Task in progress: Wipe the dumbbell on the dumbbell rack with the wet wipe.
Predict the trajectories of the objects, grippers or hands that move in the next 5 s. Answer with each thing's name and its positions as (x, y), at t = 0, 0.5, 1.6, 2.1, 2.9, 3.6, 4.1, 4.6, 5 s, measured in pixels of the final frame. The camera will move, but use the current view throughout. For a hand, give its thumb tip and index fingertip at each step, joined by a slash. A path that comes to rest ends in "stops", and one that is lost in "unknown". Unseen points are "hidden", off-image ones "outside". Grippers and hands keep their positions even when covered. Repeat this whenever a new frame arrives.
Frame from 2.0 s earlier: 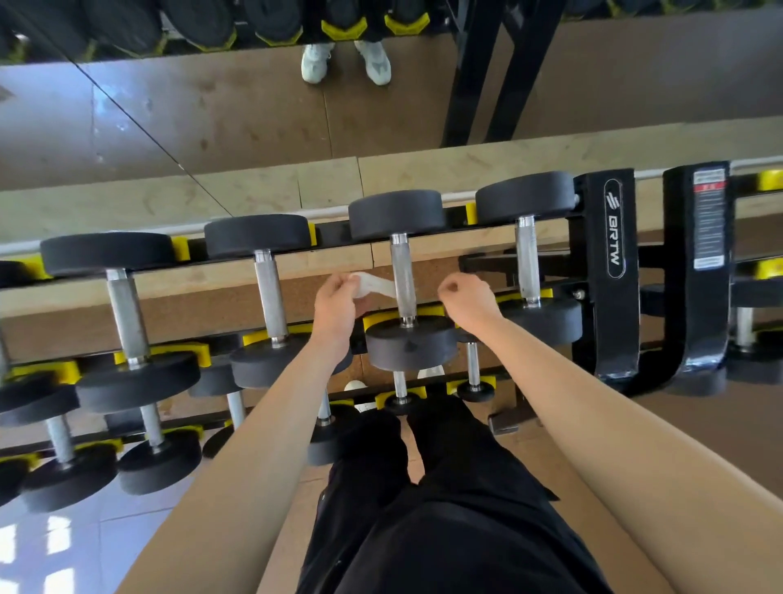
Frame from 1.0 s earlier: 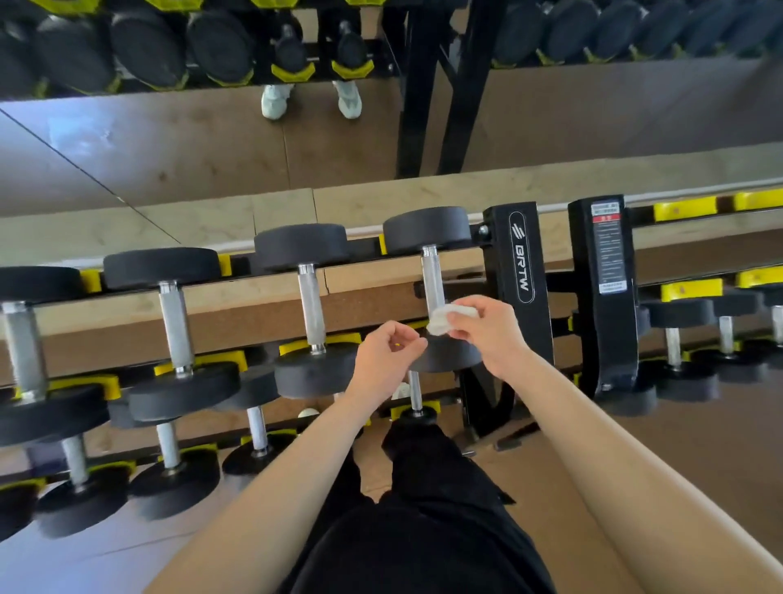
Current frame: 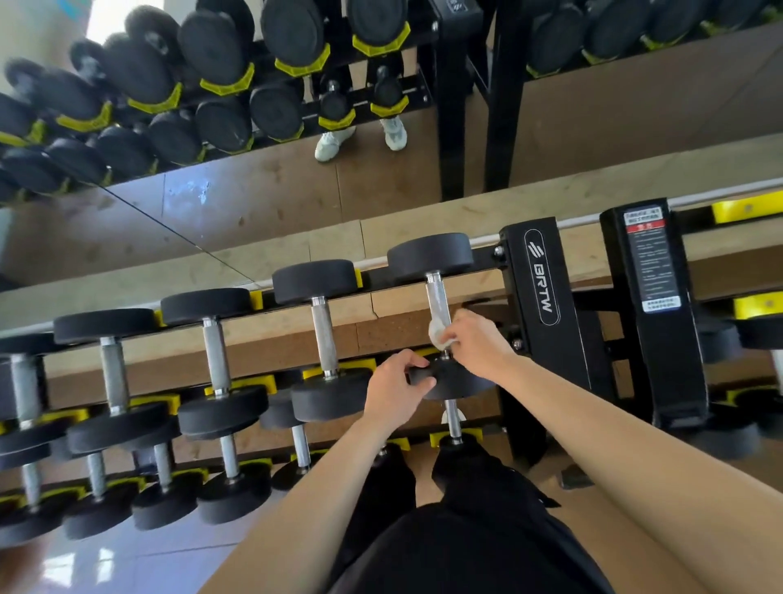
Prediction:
white wet wipe: (439, 332) (458, 332) (448, 351) (438, 331) (449, 282) (434, 286) (445, 311) (437, 343) (442, 351)
left hand: (433, 378)/(427, 363) (428, 365)/(428, 355) (429, 350)/(417, 356) (414, 326)/(406, 333) (431, 288)/(429, 296) (412, 289)/(415, 297) (425, 313)/(421, 322) (418, 341)/(409, 342) (423, 347)/(414, 349)
right hand: (454, 343)/(442, 339) (462, 338)/(465, 351) (460, 346)/(466, 349) (461, 326)/(462, 331) (475, 274)/(479, 287) (455, 278)/(459, 295) (470, 302)/(479, 318) (456, 342)/(473, 351) (461, 344)/(478, 351)

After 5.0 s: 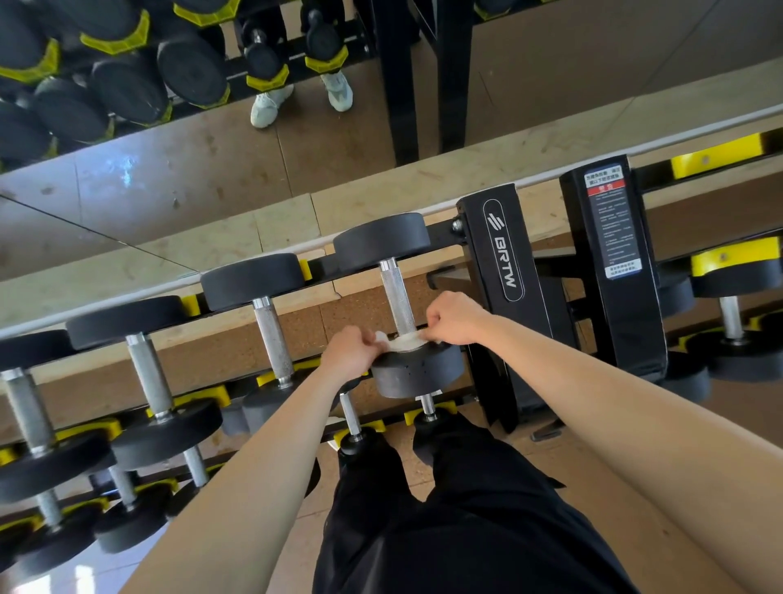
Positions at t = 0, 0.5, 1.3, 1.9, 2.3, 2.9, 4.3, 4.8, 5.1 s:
white wet wipe: (405, 342) (407, 320) (381, 279) (407, 318) (395, 344) (413, 338) (377, 273) (376, 278) (396, 279)
left hand: (384, 340)/(376, 342) (381, 316)/(375, 317) (357, 288)/(355, 295) (380, 319)/(374, 323) (371, 343)/(360, 347) (388, 344)/(383, 341) (365, 274)/(370, 272) (357, 290)/(357, 290) (372, 295)/(366, 294)
right hand: (424, 334)/(443, 339) (426, 304)/(446, 312) (401, 266)/(411, 291) (430, 310)/(444, 323) (418, 339)/(438, 343) (434, 326)/(454, 330) (396, 262)/(391, 264) (402, 273)/(405, 265) (420, 277)/(421, 268)

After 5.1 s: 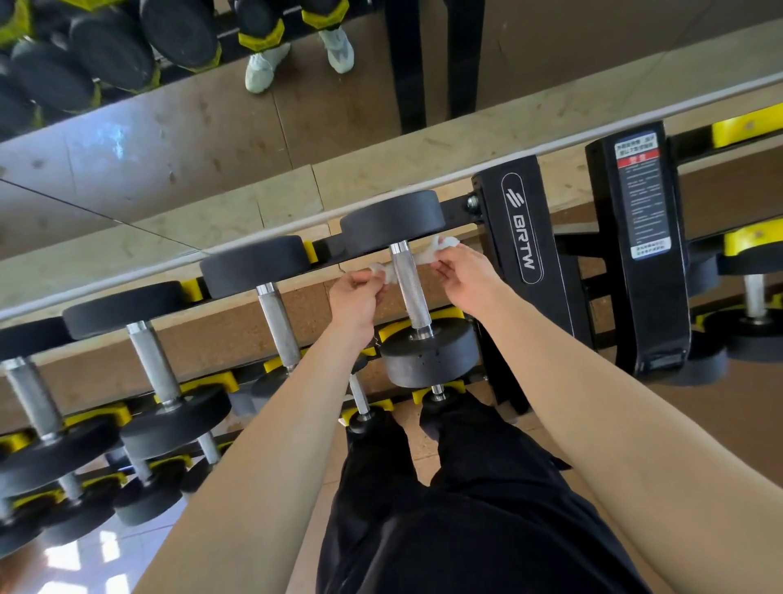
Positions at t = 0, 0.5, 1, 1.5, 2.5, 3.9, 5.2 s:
white wet wipe: (407, 262) (400, 302) (413, 321) (435, 309) (386, 254) (424, 326) (421, 469)
left hand: (381, 279)/(375, 278) (376, 313)/(373, 304) (387, 329)/(387, 324) (402, 324)/(400, 324) (365, 269)/(371, 269) (403, 339)/(404, 339) (417, 464)/(416, 463)
right hand: (433, 259)/(434, 250) (426, 293)/(423, 281) (445, 314)/(445, 306) (461, 303)/(462, 297) (414, 247)/(422, 244) (454, 317)/(452, 319) (420, 473)/(426, 452)

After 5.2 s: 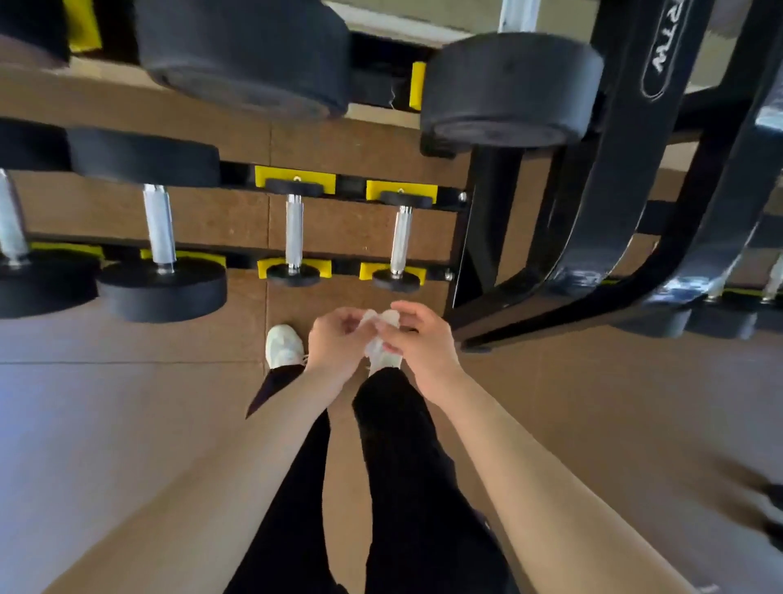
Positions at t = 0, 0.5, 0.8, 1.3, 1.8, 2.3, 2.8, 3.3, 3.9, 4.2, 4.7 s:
white wet wipe: (380, 323) (399, 273) (419, 236) (409, 255) (392, 259) (407, 266) (395, 264) (399, 264) (397, 266) (403, 262) (400, 272)
left hand: (379, 315)/(377, 315) (399, 276)/(397, 276) (396, 269)/(387, 260) (400, 279)/(386, 277) (401, 279)/(386, 278) (401, 279)/(386, 276) (396, 270)/(396, 261) (377, 274)/(396, 251) (390, 259)/(392, 254) (391, 265)/(392, 256) (387, 271)/(379, 265)
right hand: (380, 326)/(392, 307) (396, 279)/(395, 267) (422, 236)/(429, 226) (411, 259)/(411, 255) (397, 268)/(394, 265) (408, 272)/(407, 267) (399, 268)/(401, 263) (416, 263)/(415, 256) (402, 266)/(416, 264) (411, 268)/(419, 261) (409, 276)/(410, 271)

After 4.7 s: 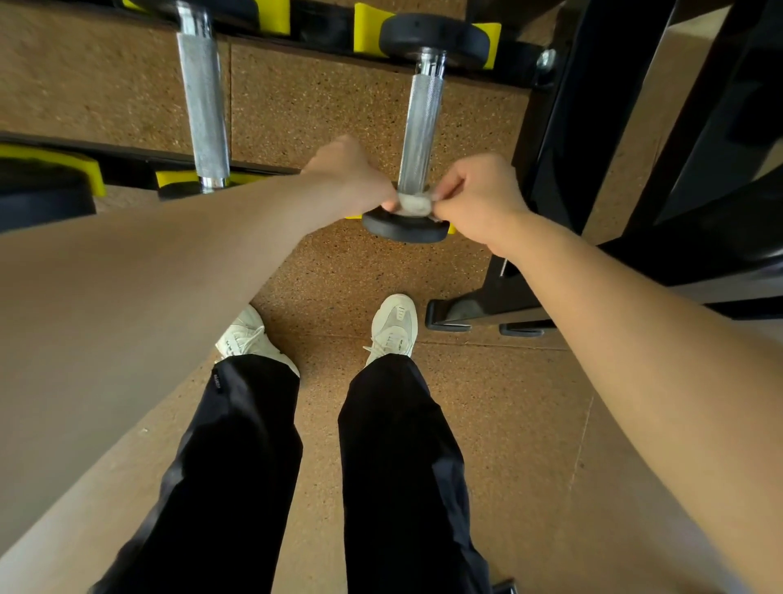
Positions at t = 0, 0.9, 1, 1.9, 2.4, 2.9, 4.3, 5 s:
white wet wipe: (414, 205) (404, 135) (435, 118) (422, 88) (420, 167) (394, 201) (457, 85) (406, 127)
left hand: (389, 202)/(376, 191) (379, 106)/(376, 118) (401, 102)/(396, 115) (391, 77)/(390, 75) (390, 170)/(386, 161) (365, 185)/(355, 179) (405, 95)/(415, 90) (381, 127)/(389, 137)
right hand: (429, 212)/(432, 203) (434, 139)/(435, 137) (467, 108)/(470, 108) (453, 113)/(456, 107) (454, 168)/(459, 170) (428, 211)/(432, 213) (461, 89)/(466, 87) (439, 136)/(437, 132)

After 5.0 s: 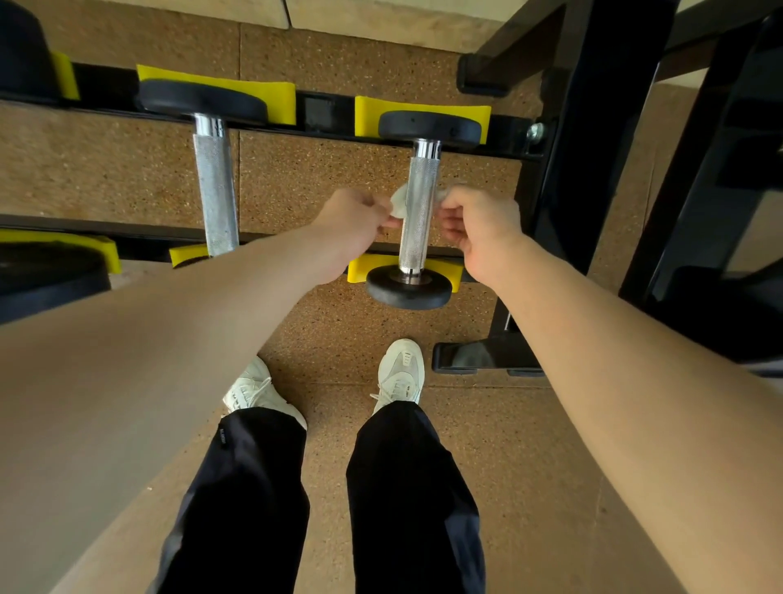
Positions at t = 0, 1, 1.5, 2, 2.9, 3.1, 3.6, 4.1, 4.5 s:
white wet wipe: (407, 200) (421, 241) (406, 181) (395, 167) (192, 254) (144, 193) (223, 248) (247, 252) (229, 222)
left hand: (384, 201)/(391, 207) (392, 243)/(389, 244) (388, 170)/(385, 171) (385, 164)/(389, 155) (174, 270)/(160, 254) (143, 210)/(119, 170) (209, 251)/(200, 255) (233, 243)/(239, 239) (212, 252)/(216, 222)
right hand: (439, 207)/(437, 204) (454, 250)/(453, 257) (441, 184)/(443, 181) (435, 176)/(434, 172) (210, 279)/(214, 245) (218, 282)/(240, 263) (222, 285)/(235, 273) (239, 285)/(244, 273) (239, 222)/(237, 208)

